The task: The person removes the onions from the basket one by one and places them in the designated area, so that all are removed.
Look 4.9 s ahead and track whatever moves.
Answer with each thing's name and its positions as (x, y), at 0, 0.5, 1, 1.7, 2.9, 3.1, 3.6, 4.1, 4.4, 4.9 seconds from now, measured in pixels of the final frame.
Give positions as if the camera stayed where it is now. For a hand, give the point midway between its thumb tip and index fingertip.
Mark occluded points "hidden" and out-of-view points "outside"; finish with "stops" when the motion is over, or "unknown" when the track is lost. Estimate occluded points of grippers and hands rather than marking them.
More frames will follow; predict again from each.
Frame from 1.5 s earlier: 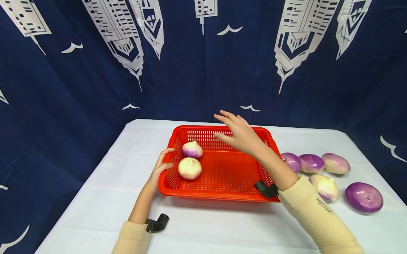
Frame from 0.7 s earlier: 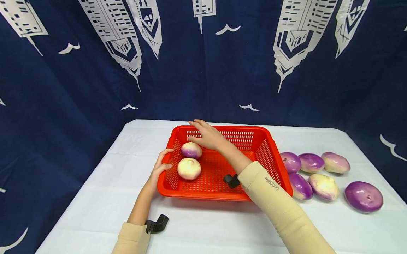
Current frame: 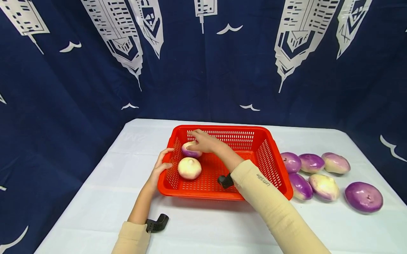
purple and white onion: (191, 150) (192, 150) (192, 150) (195, 142) (238, 121) (247, 126) (271, 135) (292, 144) (304, 156) (313, 180)
right hand: (192, 141) (193, 147) (193, 150) (195, 142) (240, 124) (249, 129) (272, 139) (294, 150) (305, 159) (312, 184)

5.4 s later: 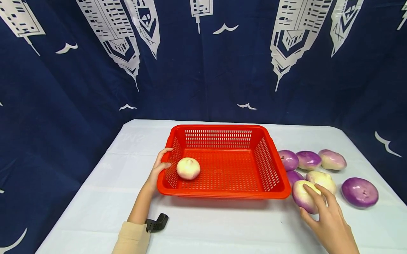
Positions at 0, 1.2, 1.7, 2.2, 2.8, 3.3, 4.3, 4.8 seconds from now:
purple and white onion: (308, 197) (303, 215) (303, 216) stops
right hand: (307, 198) (302, 216) (299, 215) (298, 199) (292, 180) (272, 166) (230, 147) (213, 143)

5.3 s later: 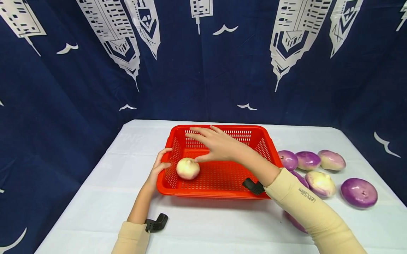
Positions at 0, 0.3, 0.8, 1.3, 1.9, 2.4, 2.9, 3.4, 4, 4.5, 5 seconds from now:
mostly white onion: (188, 169) (188, 169) (188, 169) (188, 169) (188, 169) (188, 169) (191, 162) (194, 155) (199, 141) (210, 135) (242, 135)
right hand: (195, 148) (192, 153) (188, 161) (186, 165) (187, 171) (189, 172) (192, 165) (195, 158) (200, 144) (211, 138) (243, 138)

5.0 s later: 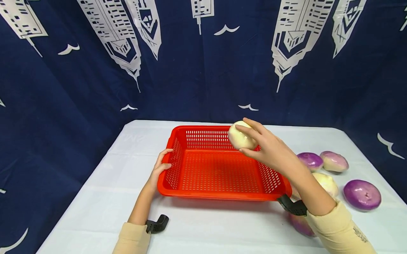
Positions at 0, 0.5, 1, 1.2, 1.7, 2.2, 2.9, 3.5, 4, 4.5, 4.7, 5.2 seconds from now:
mostly white onion: (244, 136) (278, 137) (306, 155) (316, 165) (337, 194) (339, 217) stops
right hand: (244, 139) (279, 141) (306, 158) (315, 166) (336, 188) (339, 207) (336, 208) (336, 187) (328, 162) (316, 149) (309, 146) (301, 151)

